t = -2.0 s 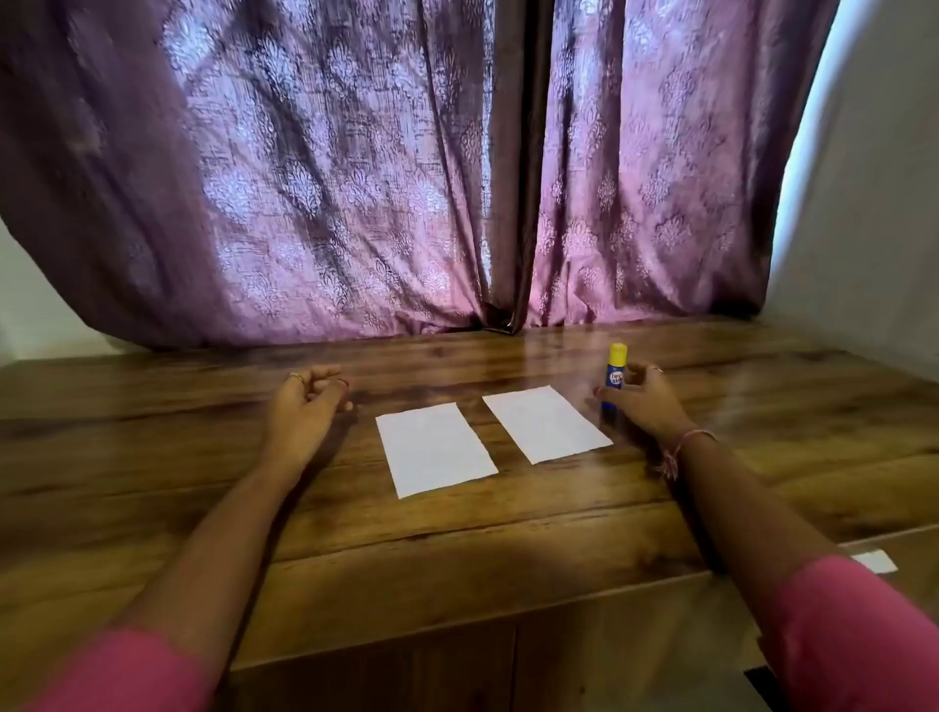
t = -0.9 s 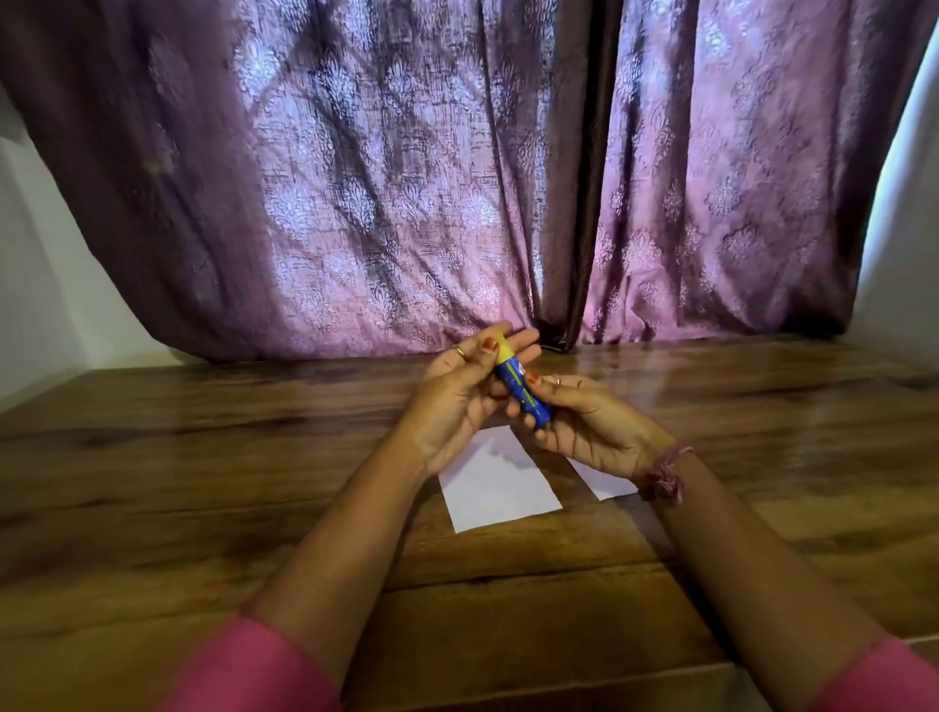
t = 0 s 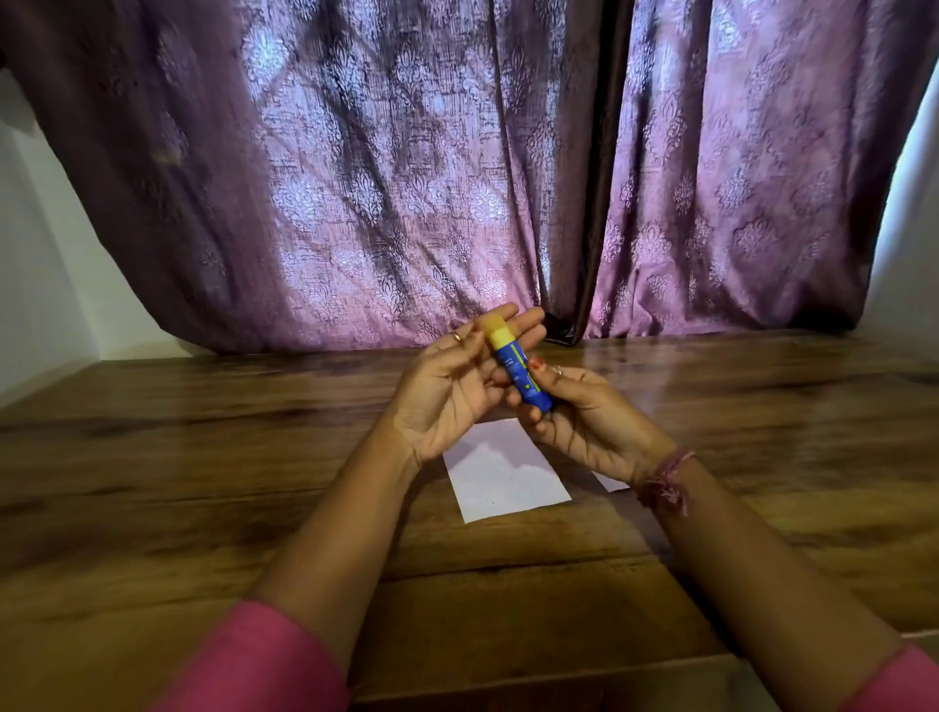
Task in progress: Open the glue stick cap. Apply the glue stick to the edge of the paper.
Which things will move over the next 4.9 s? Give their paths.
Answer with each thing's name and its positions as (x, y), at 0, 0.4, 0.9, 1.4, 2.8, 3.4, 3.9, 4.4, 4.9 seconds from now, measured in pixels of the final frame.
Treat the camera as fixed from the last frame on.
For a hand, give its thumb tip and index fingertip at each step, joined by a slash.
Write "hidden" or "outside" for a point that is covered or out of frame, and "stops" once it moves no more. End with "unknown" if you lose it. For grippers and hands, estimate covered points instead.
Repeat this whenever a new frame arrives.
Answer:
blue glue stick: (522, 374) (514, 374) (507, 375) (504, 383) (518, 373) (489, 352) (494, 357) stops
yellow glue stick cap: (496, 330) (497, 334) (488, 335) (412, 304) (395, 428) stops
left hand: (490, 329)/(518, 308) (496, 339)/(496, 322) (493, 325)/(503, 313) (425, 315)/(420, 298) (470, 372)/(468, 343) (491, 353)/(498, 338) (495, 360)/(502, 343) (498, 354)/(512, 336) (504, 360)/(515, 347)
right hand: (530, 368)/(503, 383) (510, 378)/(496, 363) (514, 367)/(488, 379) (506, 399)/(498, 378) (520, 376)/(506, 367) (515, 385)/(490, 383) (512, 379)/(490, 397) (516, 375)/(483, 394) (507, 391)/(488, 400)

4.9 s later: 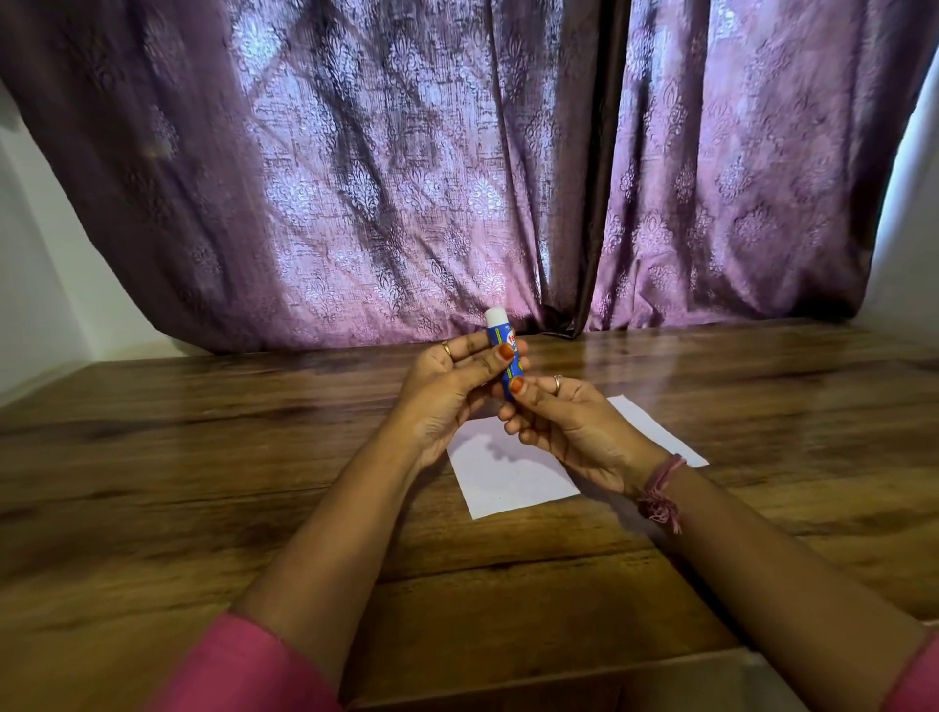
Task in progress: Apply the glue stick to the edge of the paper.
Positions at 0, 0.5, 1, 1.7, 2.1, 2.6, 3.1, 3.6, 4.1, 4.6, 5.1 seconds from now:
blue glue stick: (508, 352) (491, 341) (501, 343) (495, 344) (497, 340) (497, 339) (502, 342) (512, 349) (506, 345) (507, 347) (524, 358)
left hand: (510, 354)/(522, 341) (493, 344)/(502, 327) (500, 345)/(509, 327) (498, 348)/(504, 328) (498, 347)/(502, 329) (500, 346)/(507, 327) (505, 351)/(509, 331) (513, 355)/(521, 333) (510, 353)/(518, 330) (507, 352)/(525, 335) (524, 361)/(538, 341)
right hand: (514, 386)/(494, 396) (512, 373)/(493, 379) (524, 364)/(498, 389) (515, 368)/(492, 388) (496, 381)/(496, 379) (511, 369)/(490, 389) (504, 379)/(492, 375) (529, 364)/(507, 361) (516, 381)/(497, 377) (519, 372)/(483, 386) (530, 371)/(499, 371)

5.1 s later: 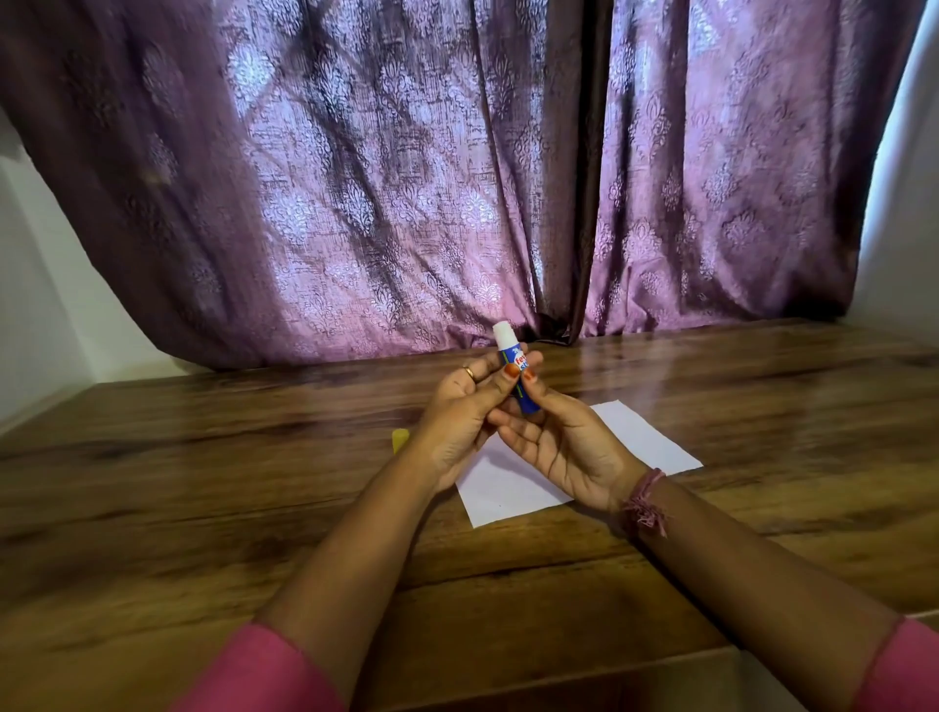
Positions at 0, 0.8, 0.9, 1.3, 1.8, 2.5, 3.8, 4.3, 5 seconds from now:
blue glue stick: (518, 367) (573, 383) (570, 380) (575, 383) (577, 378) (553, 406) (547, 408) (548, 412) (549, 419)
white paper sheet: (508, 474) (505, 467) (506, 467) (506, 471) (511, 493) (514, 495) stops
left hand: (518, 370)/(531, 350) (481, 476)/(463, 445) (480, 467)/(461, 437) (476, 494)/(470, 453) (465, 487)/(470, 457) (470, 488)/(474, 456) (481, 507)/(482, 457) stops
right hand: (524, 380)/(494, 380) (580, 380)/(562, 380) (576, 376)/(562, 376) (578, 380)/(561, 372) (573, 391)/(567, 388) (549, 415)/(553, 410) (541, 419)/(549, 420) (545, 426)/(554, 427) (549, 430)/(551, 428)

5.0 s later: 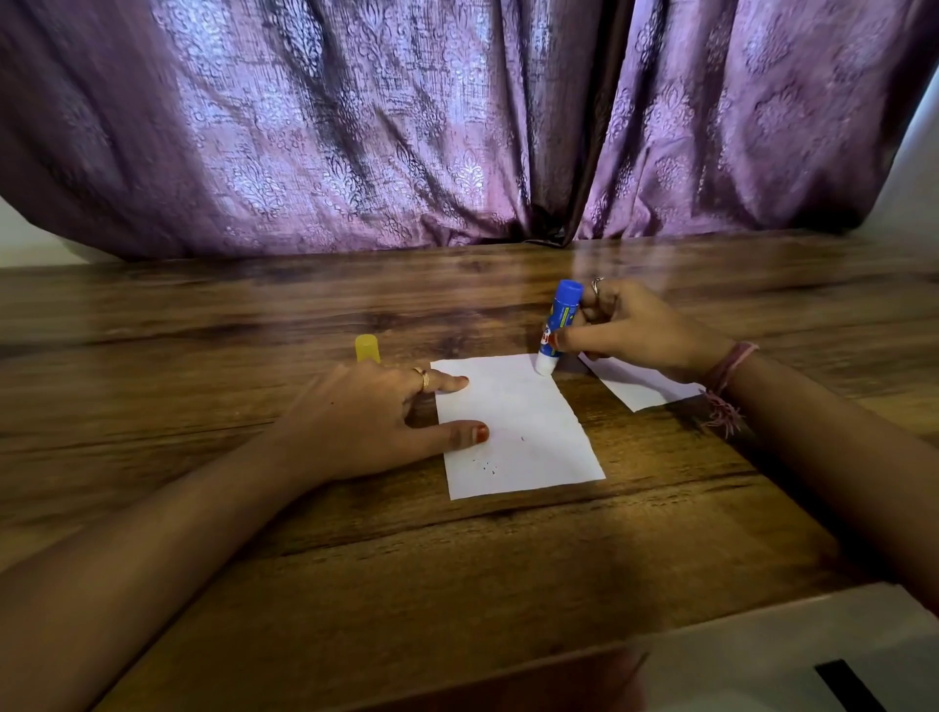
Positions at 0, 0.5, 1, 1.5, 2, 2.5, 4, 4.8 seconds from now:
blue glue stick: (558, 327) (560, 336) (563, 345) (570, 356) (579, 380) (592, 404) (656, 369) (632, 379)
white paper sheet: (515, 424) (515, 424) (515, 424) (515, 424) (515, 424) (515, 424) (495, 405) (494, 407)
left hand: (480, 430)/(473, 370) (478, 431)/(472, 371) (480, 433)/(473, 371) (481, 431)/(474, 372) (480, 437)/(473, 374) (483, 439)/(471, 377) (473, 432)/(445, 377) (478, 425)/(443, 371)
right hand: (555, 341)/(561, 339) (557, 350)/(551, 345) (563, 364)/(561, 358) (567, 377)/(570, 368) (576, 400)/(567, 392) (588, 424)/(572, 411) (641, 384)/(643, 387) (606, 392)/(602, 397)

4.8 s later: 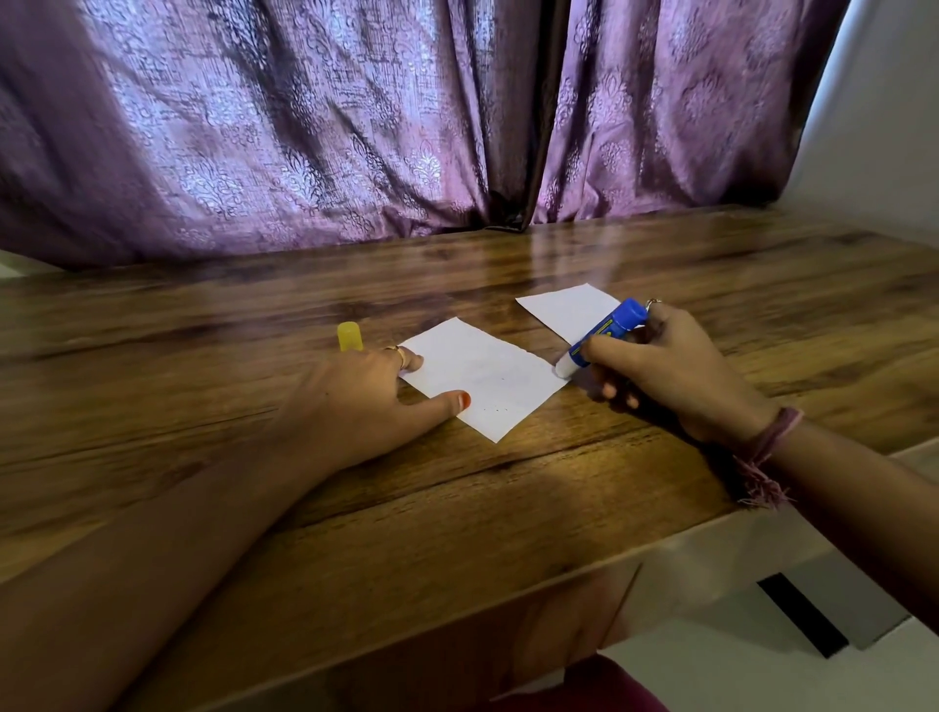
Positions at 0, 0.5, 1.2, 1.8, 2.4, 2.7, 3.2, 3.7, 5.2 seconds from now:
blue glue stick: (602, 338) (600, 338) (596, 342) (590, 349) (580, 356) (587, 344) (554, 369) (568, 363) (544, 398)
left hand: (466, 393)/(425, 351) (465, 388)/(448, 344) (466, 389)/(463, 359) (465, 394)/(461, 362) (467, 392)/(463, 359) (467, 389)/(458, 358) stops
right hand: (579, 351)/(576, 357) (580, 354)/(578, 356) (573, 356)/(570, 363) (567, 362)/(574, 372) (558, 368)/(563, 375) (567, 351)/(569, 369) (538, 377)/(544, 383) (549, 373)/(559, 384) (529, 414)/(547, 401)

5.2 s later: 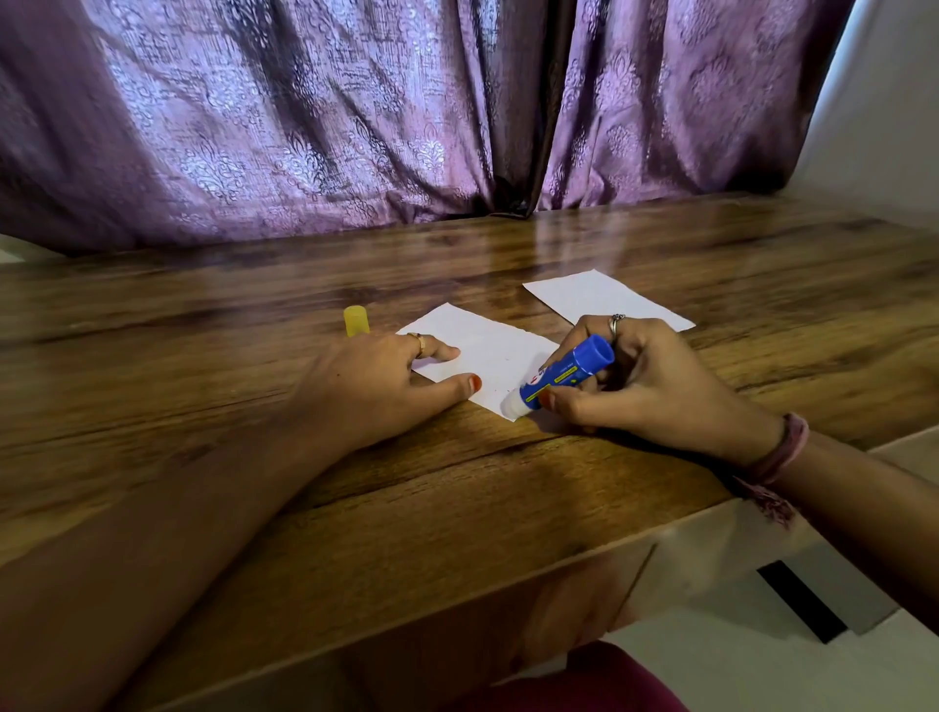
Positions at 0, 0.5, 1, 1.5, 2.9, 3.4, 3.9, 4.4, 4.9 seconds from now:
blue glue stick: (559, 376) (571, 359) (593, 333) (606, 317) (632, 294) (607, 309) (565, 304) stops
white paper sheet: (481, 358) (481, 358) (481, 358) (481, 358) (463, 373) (463, 378) (464, 388) stops
left hand: (475, 368)/(461, 340) (479, 371)/(463, 343) (479, 369)/(463, 343) (478, 370)/(462, 343) (444, 358)/(486, 363) (461, 389)/(483, 357) (466, 398)/(486, 368) stops
right hand: (544, 393)/(561, 379) (552, 377)/(576, 372) (571, 344)/(584, 359) (584, 326)/(598, 337) (614, 295)/(611, 300) (586, 315)/(576, 322) (552, 308)/(555, 310) stops

